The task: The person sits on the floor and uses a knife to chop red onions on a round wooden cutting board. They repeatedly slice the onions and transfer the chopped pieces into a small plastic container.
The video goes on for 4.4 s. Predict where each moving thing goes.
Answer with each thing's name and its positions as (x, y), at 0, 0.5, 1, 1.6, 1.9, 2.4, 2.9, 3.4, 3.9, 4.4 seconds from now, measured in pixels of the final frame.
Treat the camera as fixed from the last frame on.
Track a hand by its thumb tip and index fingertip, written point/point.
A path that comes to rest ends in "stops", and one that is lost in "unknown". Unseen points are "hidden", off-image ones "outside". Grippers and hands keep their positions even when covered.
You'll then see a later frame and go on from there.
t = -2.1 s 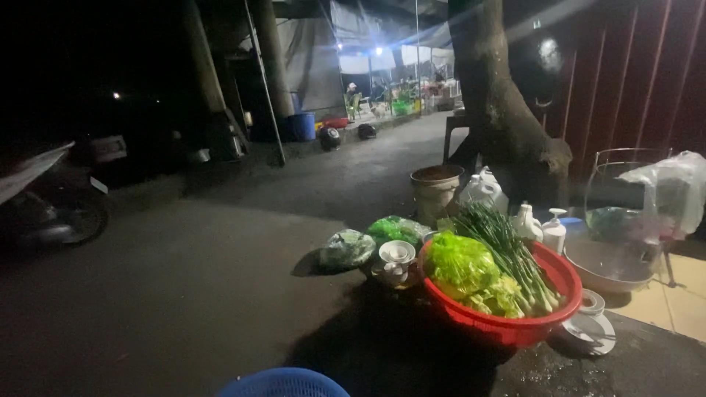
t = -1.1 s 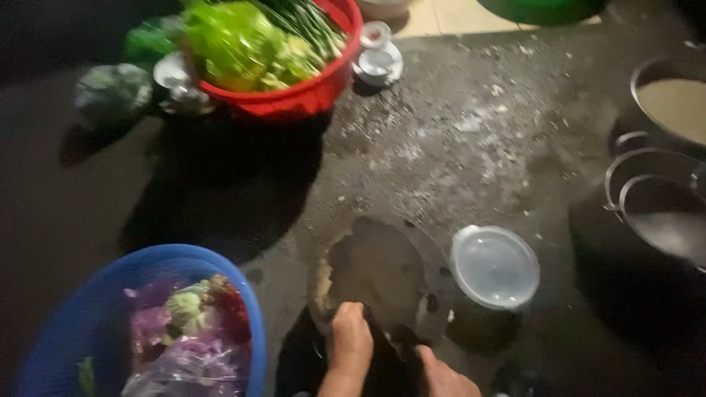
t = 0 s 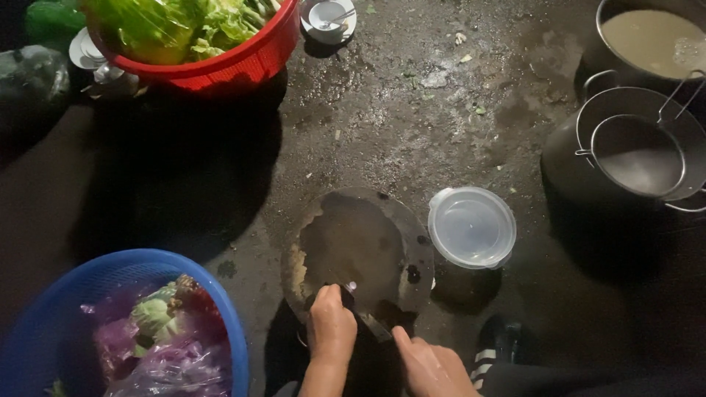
dark-bladed cleaver knife: (370, 316) (372, 318) (369, 317) (354, 302) (351, 301) (353, 304) (346, 303) (342, 304) (362, 315) (371, 306)
left hand: (330, 313)/(340, 309) (333, 312)/(341, 308) (332, 308)/(341, 305) (334, 306)/(347, 299) (335, 309)/(343, 301) (343, 310)/(346, 301) (335, 305)/(342, 302) stops
right hand: (412, 367)/(403, 349) (415, 370)/(404, 349) (414, 365)/(401, 340) (393, 351)/(397, 352) (407, 362)/(400, 354) (413, 365)/(400, 356) (393, 356)/(394, 359) (382, 334)/(385, 367) (390, 345)/(398, 350) (392, 338)/(393, 316)

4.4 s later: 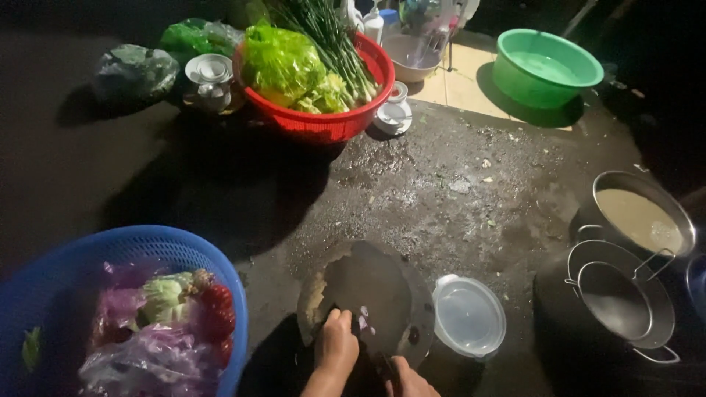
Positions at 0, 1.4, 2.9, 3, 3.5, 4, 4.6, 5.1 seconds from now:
dark-bladed cleaver knife: (373, 348) (369, 323) (389, 324) (388, 320) (376, 340) (364, 324) (363, 320) (355, 316)
left hand: (339, 334)/(347, 334) (351, 331)/(352, 316) (349, 327)/(354, 314) (348, 327)/(352, 312) (340, 338)/(351, 335) (347, 329)/(355, 319) (348, 337)/(352, 332) (348, 329)/(356, 323)
right hand: (385, 384)/(389, 364) (391, 370)/(390, 376) (419, 364)/(421, 389) (415, 363)/(416, 380) outside/(410, 394) (398, 383)/(395, 366) (401, 369)/(403, 377) (392, 372)/(388, 366)

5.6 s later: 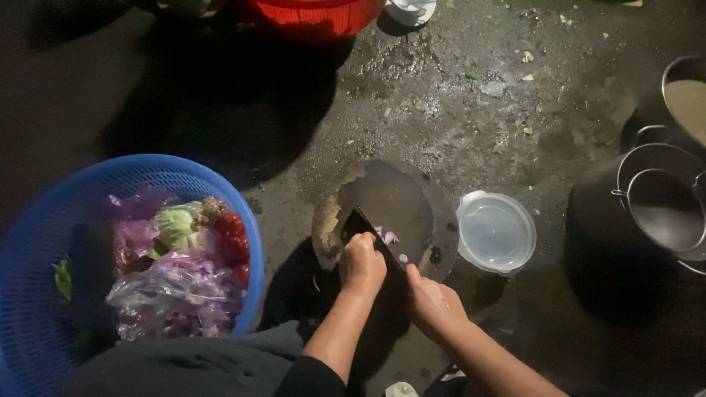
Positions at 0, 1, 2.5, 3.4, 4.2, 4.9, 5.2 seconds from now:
left hand: (367, 251)/(374, 241) (368, 249)/(372, 250) (367, 256)/(374, 254) (364, 261)/(370, 256) (366, 249)/(371, 255) (390, 244)/(383, 250) (365, 258)/(372, 255)
right hand: (414, 294)/(414, 292) (425, 282)/(428, 303) (416, 305)/(417, 302) (408, 280)/(409, 305) (406, 295)/(406, 294) (403, 298)/(402, 285) (401, 296)/(403, 296)

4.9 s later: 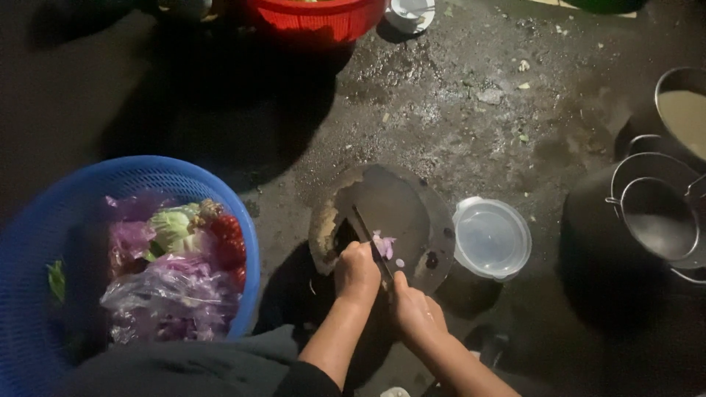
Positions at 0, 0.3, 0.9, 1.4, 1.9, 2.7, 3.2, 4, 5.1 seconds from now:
left hand: (387, 249)/(380, 254) (362, 263)/(369, 260) (363, 255)/(368, 257) (369, 249)/(375, 259) (374, 258)/(370, 263) (362, 264)/(364, 268) (361, 263)/(367, 262) (362, 257)/(364, 267) (357, 260)/(360, 265)
right hand: (400, 304)/(398, 290) (397, 301)/(400, 301) (399, 313)/(399, 301) (404, 311)/(403, 301) (391, 302)/(392, 292) (387, 299)/(390, 287) (396, 308)/(399, 306) (407, 310)/(410, 313) (399, 308)/(404, 306)

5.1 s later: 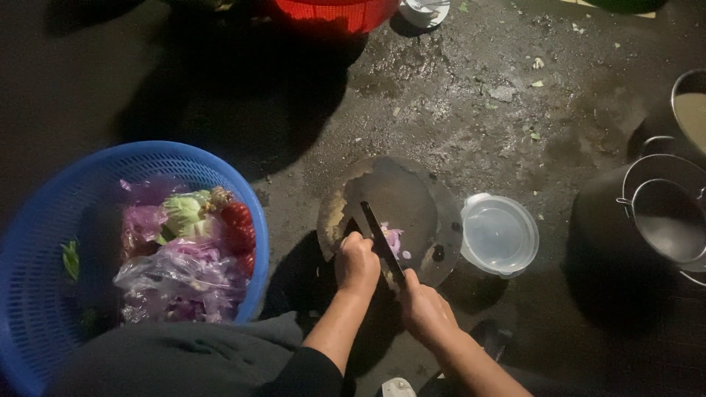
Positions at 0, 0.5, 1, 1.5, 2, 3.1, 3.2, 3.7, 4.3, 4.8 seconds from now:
dark-bladed cleaver knife: (381, 238) (374, 238) (379, 247) (382, 237) (382, 235) (387, 242) (388, 241) (392, 242) (391, 253) (384, 252)
left hand: (364, 249)/(366, 255) (364, 247)/(364, 251) (349, 242)/(358, 240) (206, 256)/(196, 256) (217, 276)/(203, 280) (195, 294)/(180, 301) (198, 274)/(196, 267) (380, 248)/(371, 234) (354, 260)/(362, 259) (362, 256)/(369, 260)
right hand: (405, 297)/(409, 295) (404, 291)/(403, 292) (410, 292)/(411, 302) (400, 264)/(409, 287) (403, 276)/(408, 279) (413, 275)/(420, 294) (408, 275)/(418, 289) (417, 287)/(420, 294) (419, 302)/(419, 297) (416, 305)/(412, 296)

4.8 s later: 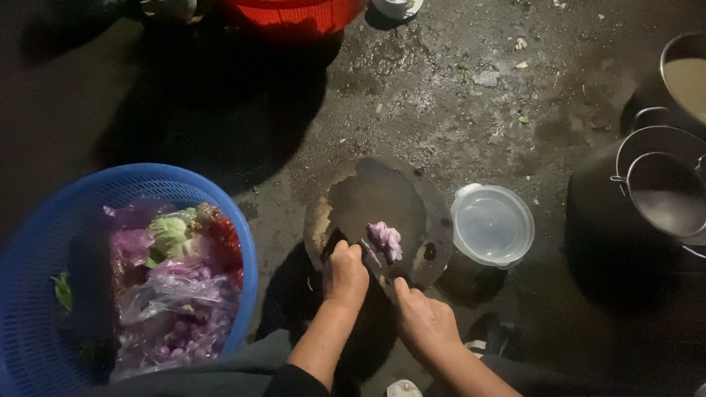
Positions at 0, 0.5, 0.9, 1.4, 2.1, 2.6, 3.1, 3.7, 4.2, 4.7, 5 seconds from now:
dark-bladed cleaver knife: (372, 257) (366, 252) (363, 242) (358, 238) (362, 242) (369, 252) (362, 241) (370, 256) (362, 244) (371, 238) (370, 242)
left hand: (351, 263)/(358, 266) (350, 265)/(360, 264) (353, 263)/(361, 262) (355, 263)/(362, 262) (351, 262)/(360, 265) (351, 265)/(358, 263) (354, 262)/(362, 261) (350, 267)/(358, 266) (354, 261)/(361, 251) (357, 255)/(365, 241) (355, 260)/(360, 261)
right hand: (407, 310)/(403, 300) (403, 303)/(400, 302) (403, 302)/(397, 294) (400, 295)/(396, 288) (396, 306)/(395, 294) (399, 309)/(393, 296) (404, 300)/(394, 285) (404, 309)/(396, 293) (396, 302)/(392, 292) (408, 287)/(409, 301) (406, 300)/(405, 295)

